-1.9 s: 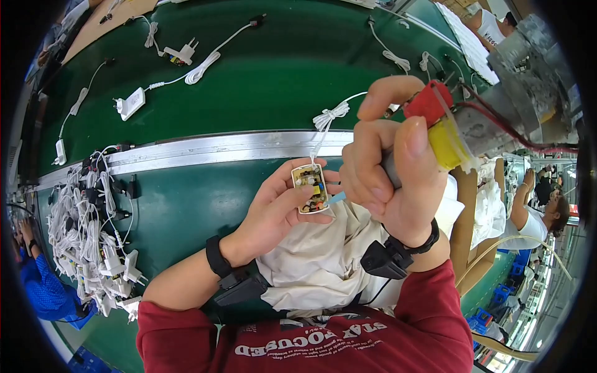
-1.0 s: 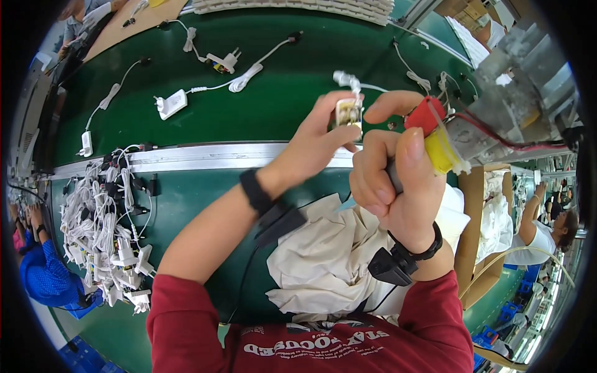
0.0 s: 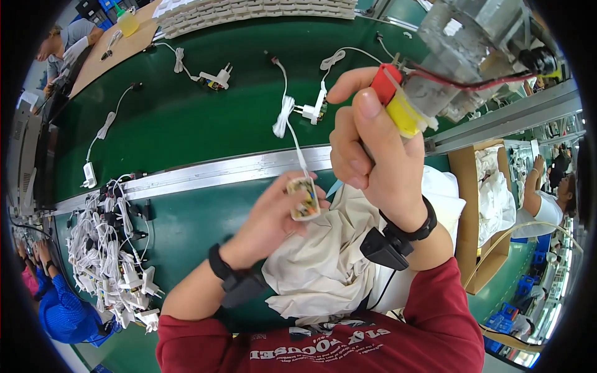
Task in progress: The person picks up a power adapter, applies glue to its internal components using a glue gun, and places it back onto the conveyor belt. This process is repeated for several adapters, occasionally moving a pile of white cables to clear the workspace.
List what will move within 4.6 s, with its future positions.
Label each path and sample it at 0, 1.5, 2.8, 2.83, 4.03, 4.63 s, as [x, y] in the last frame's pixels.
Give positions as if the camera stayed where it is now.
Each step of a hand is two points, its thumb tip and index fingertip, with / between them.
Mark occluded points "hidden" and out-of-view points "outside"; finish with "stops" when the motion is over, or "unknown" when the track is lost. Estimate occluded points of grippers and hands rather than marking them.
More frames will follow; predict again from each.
glue gun with red trigger and blue nozzle: [432, 95] [396, 122] [403, 126] [402, 126] [395, 119] [399, 98]
white power adapter with cable: [303, 199] [279, 205] [316, 98] [317, 96] hidden hidden
white power adapter with cable: [216, 79] [216, 79] [216, 79] [216, 79] [224, 125] [289, 224]
left hand: [301, 189]/[315, 178] [283, 200]/[296, 176] [339, 111]/[329, 87] [336, 107]/[324, 84] [232, 125]/[221, 94] [294, 212]/[299, 193]
right hand: [366, 85]/[336, 95] [310, 137]/[306, 134] [325, 137]/[300, 134] [324, 135]/[302, 133] [308, 131]/[291, 138] [310, 90]/[290, 105]

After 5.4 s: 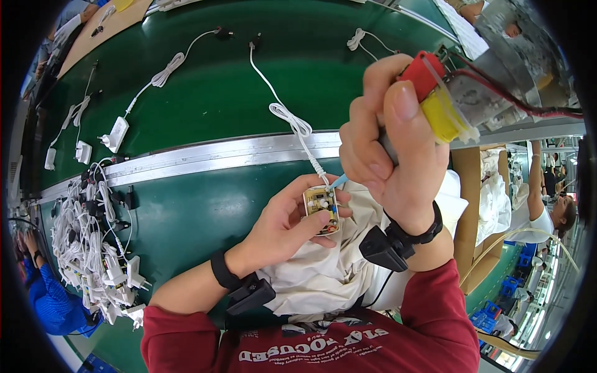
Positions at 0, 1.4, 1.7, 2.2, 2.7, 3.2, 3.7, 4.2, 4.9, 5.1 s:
glue gun with red trigger and blue nozzle: [471, 101] [426, 161] [399, 179] [403, 119] [278, 75] [221, 9] outside outside outside outside
white power adapter with cable: [322, 210] [308, 205] [307, 207] [285, 190] [316, 140] [355, 80] [355, 80] hidden hidden hidden
white power adapter with cable: [116, 134] [116, 134] [116, 134] [116, 134] [116, 134] [113, 127] [260, 280] [204, 258] [179, 261] [150, 243]
left hand: [327, 215]/[337, 181] [301, 197]/[321, 174] [296, 198]/[320, 179] [287, 178]/[304, 148] [322, 98]/[326, 62] [123, 133]/[114, 114] [220, 209]/[243, 192] [253, 236]/[263, 195] [245, 240]/[255, 200] [225, 216]/[239, 184]
right hand: [406, 73]/[373, 98] [335, 151]/[316, 150] [299, 196]/[299, 167] [266, 147]/[260, 116] [163, 135]/[175, 113] [96, 80]/[130, 63] [144, 21]/[184, 21] outside/[201, 34] outside/[181, 54] [118, 1]/[163, 74]

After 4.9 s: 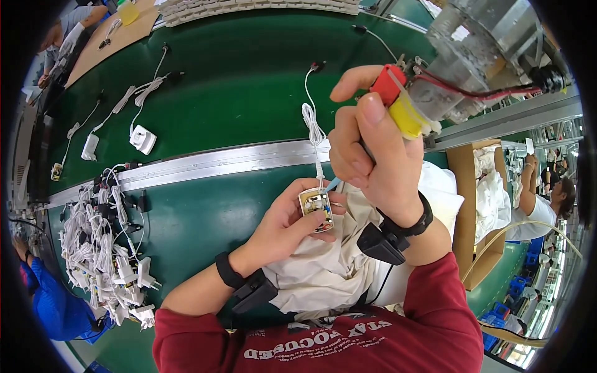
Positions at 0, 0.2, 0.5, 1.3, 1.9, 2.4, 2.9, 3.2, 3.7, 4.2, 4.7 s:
glue gun with red trigger and blue nozzle: [431, 98] [438, 109] [426, 122] [398, 133] [415, 122] [391, 115] [395, 112] [407, 104] [420, 91] [411, 90] [415, 89]
white power adapter with cable: [317, 210] [302, 198] [291, 201] [271, 210] [298, 90] [277, 98] [277, 98] hidden hidden hidden hidden
white power adapter with cable: [143, 140] [143, 140] [143, 140] [143, 140] [143, 140] [143, 140] [143, 140] [174, 139] [235, 168] [311, 216] [316, 210]
white power adapter with cable: [90, 146] [90, 146] [90, 146] [90, 146] [90, 146] [90, 146] [113, 147] [134, 134] stops
left hand: [325, 213]/[331, 185] [309, 196]/[317, 174] [299, 193]/[311, 171] [286, 189]/[313, 174] [333, 110]/[332, 86] [169, 80]/[176, 70] [153, 77]/[135, 83] [229, 138]/[205, 122] [263, 144]/[273, 133] [324, 219]/[329, 189] [324, 216]/[331, 186]
right hand: [374, 88]/[351, 103] [374, 96]/[348, 112] [359, 115]/[339, 129] [324, 144]/[311, 143] [338, 123]/[306, 125] [316, 124]/[296, 130] [320, 118]/[303, 127] [329, 112]/[311, 123] [350, 88]/[332, 103] [338, 86]/[329, 104] [347, 83]/[340, 107]

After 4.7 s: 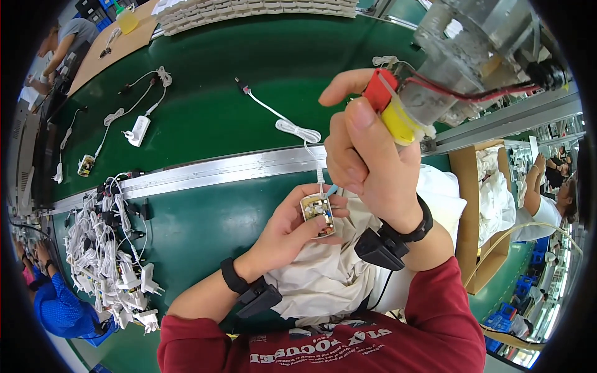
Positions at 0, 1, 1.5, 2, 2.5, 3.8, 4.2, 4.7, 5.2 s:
glue gun with red trigger and blue nozzle: [424, 103] [420, 134] [427, 123] [419, 129] [416, 120] [410, 130] [389, 144] [325, 187] [328, 155]
white power adapter with cable: [318, 215] [307, 206] [314, 203] [298, 104] [290, 111] stops
white power adapter with cable: [138, 131] [138, 131] [138, 131] [138, 131] [229, 115] [292, 213] [282, 212] [280, 217] [277, 218]
left hand: [324, 218]/[330, 188] [298, 194]/[320, 175] [301, 192]/[323, 175] [305, 121]/[304, 96] [219, 110]/[222, 100] [294, 214]/[304, 190] [277, 208]/[292, 183] [261, 203]/[290, 186] [267, 200]/[289, 183]
right hand: [357, 93]/[347, 116] [354, 136]/[336, 147] [364, 125]/[328, 122] [347, 127]/[313, 128] [339, 119]/[314, 124] [310, 126]/[295, 135] [285, 158]/[286, 155] [225, 209]/[256, 181] [214, 166]/[223, 140]

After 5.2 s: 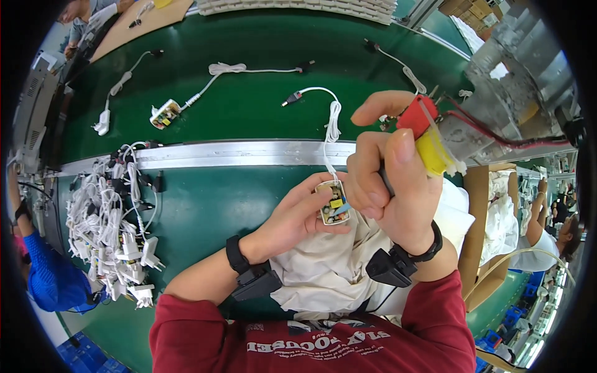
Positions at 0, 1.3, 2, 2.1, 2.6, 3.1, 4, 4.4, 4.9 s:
glue gun with red trigger and blue nozzle: [459, 138] [470, 134] [464, 140] [462, 138] [467, 151] [461, 154] [463, 145] [473, 144] [463, 138]
white power adapter with cable: [333, 202] [383, 121] [383, 121] [383, 121] hidden hidden hidden hidden hidden
white power adapter with cable: [165, 114] [297, 173] [339, 220] [338, 221] [328, 206] [328, 204] [344, 205] [334, 102] [396, 124]
white power adapter with cable: [103, 122] [103, 122] [103, 122] [103, 122] [103, 122] [103, 122] [103, 122] [103, 122] [207, 89]
left hand: [330, 184]/[344, 174] [286, 154]/[298, 145] [341, 225]/[351, 195] [341, 226]/[351, 195] [330, 207]/[340, 183] [326, 200]/[340, 179] [336, 196]/[351, 175] [336, 107]/[327, 85] [209, 103]/[197, 98]
right hand: [412, 127]/[361, 116] [413, 127]/[387, 131] [423, 123]/[392, 136] [422, 121]/[390, 135] [423, 129]/[388, 144] [422, 139]/[389, 150] [428, 135]/[381, 124] [437, 131]/[401, 129] [423, 130]/[398, 132]

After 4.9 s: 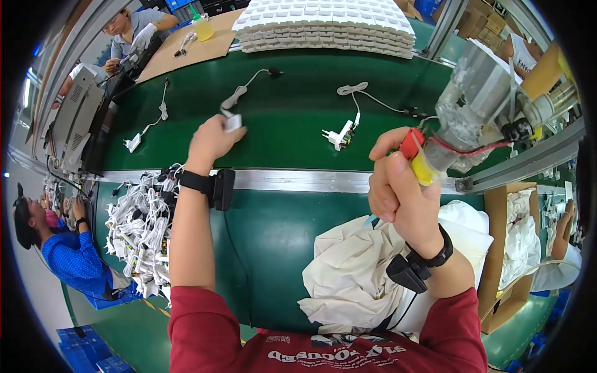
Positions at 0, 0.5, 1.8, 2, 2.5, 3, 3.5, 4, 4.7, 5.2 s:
glue gun with red trigger and blue nozzle: [440, 154] [455, 141] [450, 155] [450, 155] [443, 167] [465, 162] [457, 158] [450, 162] [443, 168] [445, 160]
white power adapter with cable: [231, 123] [365, 228] [358, 217] [358, 216] [363, 219] [361, 185] [360, 141] [366, 153] [366, 153] hidden
white power adapter with cable: [190, 258] [190, 258] [190, 258] [190, 258] [190, 258] [190, 258] [190, 258] [196, 253] [106, 229] [232, 58]
left hand: [238, 132]/[228, 127] [364, 230]/[371, 209] [357, 223]/[365, 200] [356, 220]/[365, 199] [358, 217]/[372, 202] [370, 180]/[376, 165] [356, 160]/[351, 130] [200, 259]/[186, 246] [107, 228]/[124, 188] [260, 35]/[260, 37]
right hand: [395, 151]/[379, 155] [409, 137]/[396, 142] [413, 156]/[398, 165] [414, 159]/[397, 165] [405, 174]/[391, 174] [424, 156]/[396, 150] [424, 151]/[394, 151] [410, 156]/[384, 161] [399, 166]/[379, 171] [403, 154]/[381, 161]

